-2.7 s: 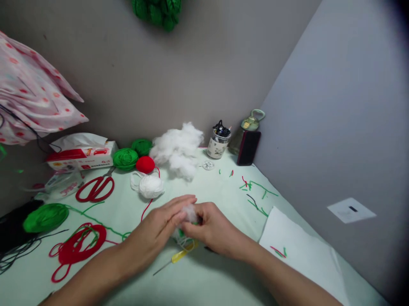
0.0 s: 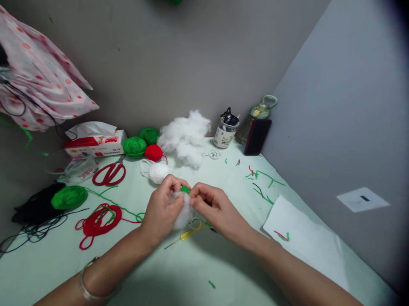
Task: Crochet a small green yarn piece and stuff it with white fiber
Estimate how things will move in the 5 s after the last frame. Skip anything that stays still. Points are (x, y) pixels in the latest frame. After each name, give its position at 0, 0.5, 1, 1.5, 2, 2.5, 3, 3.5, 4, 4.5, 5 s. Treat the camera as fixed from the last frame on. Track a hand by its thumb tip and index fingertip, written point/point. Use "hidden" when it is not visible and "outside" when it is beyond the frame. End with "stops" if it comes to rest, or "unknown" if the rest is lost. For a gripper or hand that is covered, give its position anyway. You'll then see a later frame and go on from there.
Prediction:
small green crocheted piece: (185, 190) (196, 183) (191, 184) (189, 189) (194, 188) (195, 187) (193, 188) (187, 190) (190, 187) (193, 186) (190, 187)
tuft of white fiber stuffing: (183, 212) (190, 211) (187, 210) (186, 216) (187, 216) (192, 215) (194, 216) (185, 220) (192, 216) (190, 215) (188, 214)
left hand: (185, 197)/(178, 195) (193, 186)/(191, 188) (197, 191)/(188, 185) (193, 195)/(183, 193) (198, 192)/(188, 193) (193, 189)/(189, 193) (197, 190)/(189, 186) (190, 190)/(180, 188) (195, 191)/(183, 190) (189, 184)/(186, 188) (192, 190)/(183, 187)
right hand: (191, 201)/(195, 207) (202, 194)/(208, 198) (196, 194)/(201, 200) (194, 204)/(199, 206) (198, 198)/(205, 202) (199, 193)/(207, 197) (195, 188)/(201, 198) (190, 198)/(199, 207) (195, 191)/(199, 203) (198, 195)/(204, 201) (197, 194)/(202, 204)

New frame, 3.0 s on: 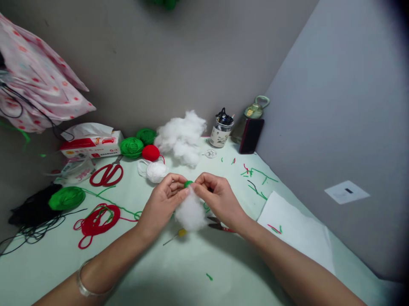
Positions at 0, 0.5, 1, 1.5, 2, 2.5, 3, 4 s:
tuft of white fiber stuffing: (190, 212) (181, 215) (188, 211) (186, 210) (184, 210) (185, 210) (192, 211) (186, 216)
left hand: (192, 187)/(185, 184) (186, 187)/(177, 186) (191, 187)/(180, 187) (185, 181)/(182, 185) (188, 187)/(180, 185) (187, 183)/(183, 187) (190, 195)/(186, 184) (188, 201)/(179, 194)
right hand: (191, 185)/(196, 194) (186, 195)/(195, 202) (191, 188)/(195, 199) (194, 191)/(200, 197) (193, 191)/(198, 200) (194, 191)/(203, 200) (191, 188)/(208, 197) (188, 194)/(199, 208)

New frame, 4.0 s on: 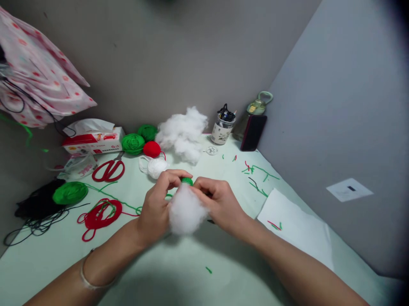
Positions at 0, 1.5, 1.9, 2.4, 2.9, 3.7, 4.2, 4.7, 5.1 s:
tuft of white fiber stuffing: (187, 211) (190, 203) (180, 208) (198, 193) (182, 199) (181, 172) (186, 163) (179, 172) (181, 216)
left hand: (189, 197)/(180, 190) (190, 182)/(189, 176) (186, 182)/(182, 181) (192, 187)/(188, 178) (186, 190)/(180, 186) (189, 187)/(184, 187) (192, 184)/(189, 180) (185, 185)/(183, 175) (186, 188)/(186, 181)
right hand: (189, 190)/(200, 203) (196, 184)/(197, 192) (192, 199)/(190, 202) (197, 189)/(203, 192) (195, 201)/(197, 205) (189, 197)/(191, 207) (190, 186)/(196, 200) (184, 198)/(191, 207) (186, 191)/(195, 196)

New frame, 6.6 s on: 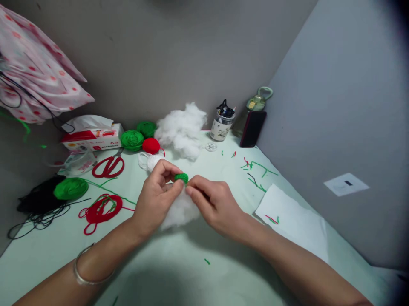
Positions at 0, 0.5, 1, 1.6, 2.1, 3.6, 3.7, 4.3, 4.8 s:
small green crocheted piece: (181, 178) (191, 174) (183, 180) (179, 175) (183, 179) (182, 182) (184, 179) (181, 182) (189, 176)
tuft of white fiber stuffing: (181, 209) (190, 205) (181, 211) (185, 200) (182, 208) (178, 216) (182, 212) (178, 215) (191, 205)
left hand: (185, 179)/(181, 175) (193, 181)/(188, 172) (185, 178)/(180, 176) (182, 180)/(177, 169) (187, 179)/(181, 176) (182, 181)/(183, 181) (184, 180)/(185, 179) (184, 181)/(180, 182) (193, 181)/(186, 177)
right hand: (189, 189)/(191, 200) (193, 179)/(206, 192) (185, 191)/(189, 203) (193, 182)/(192, 183) (188, 188)/(198, 200) (186, 193)/(194, 204) (187, 188)/(199, 199) (187, 197)/(196, 204) (194, 178)/(203, 192)

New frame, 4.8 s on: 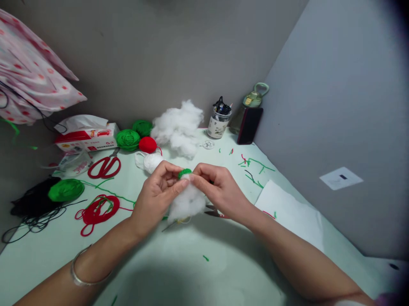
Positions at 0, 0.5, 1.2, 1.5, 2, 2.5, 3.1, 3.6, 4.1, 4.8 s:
small green crocheted piece: (185, 173) (179, 177) (182, 175) (178, 179) (182, 173) (185, 173) (178, 178) (183, 175) (178, 173) (150, 161)
tuft of white fiber stuffing: (187, 202) (177, 208) (186, 206) (176, 212) (178, 202) (189, 206) (177, 211) (184, 209) (176, 205) (147, 210)
left hand: (189, 178)/(182, 175) (183, 178)/(176, 177) (188, 178)/(180, 175) (182, 178)/(175, 179) (188, 174)/(177, 177) (189, 178)/(183, 176) (181, 177)/(175, 176) (186, 178)/(180, 176) (181, 175)/(177, 171) (162, 164)/(151, 155)
right hand: (190, 176)/(200, 189) (184, 190)/(188, 200) (187, 181)/(198, 192) (190, 196)/(194, 198) (186, 186)/(193, 188) (189, 179)/(198, 186) (184, 189)/(192, 201) (187, 180)/(202, 192) (181, 187)/(187, 197) (202, 208)/(199, 215)

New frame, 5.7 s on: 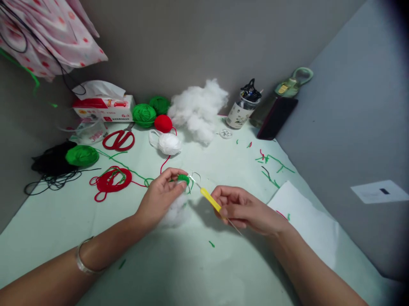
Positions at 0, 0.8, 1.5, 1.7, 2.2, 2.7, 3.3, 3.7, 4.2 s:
small green crocheted piece: (183, 179) (186, 184) (192, 189) (190, 188) (190, 188) (191, 189) (190, 191) (186, 180) (193, 186)
tuft of white fiber stuffing: (175, 212) (183, 218) (184, 221) (184, 220) (184, 220) (185, 223) (183, 216) (178, 209) (182, 218)
yellow-handled crochet hook: (212, 201) (204, 222) (220, 221) (220, 220) (220, 222) (215, 228) (219, 233) (223, 213) (224, 198)
left hand: (190, 182)/(186, 177) (188, 188)/(188, 182) (197, 193)/(194, 186) (194, 193)/(192, 186) (194, 192)/(192, 186) (193, 193)/(194, 191) (186, 192)/(193, 186) (189, 181)/(189, 177) (197, 187)/(195, 183)
right hand: (216, 213)/(216, 208) (202, 217)/(191, 207) (204, 203)/(199, 211) (205, 204)/(199, 212) (205, 204)/(199, 214) (198, 210)/(194, 216) (205, 217)/(192, 234) (213, 212)/(206, 214) (202, 197)/(206, 200)

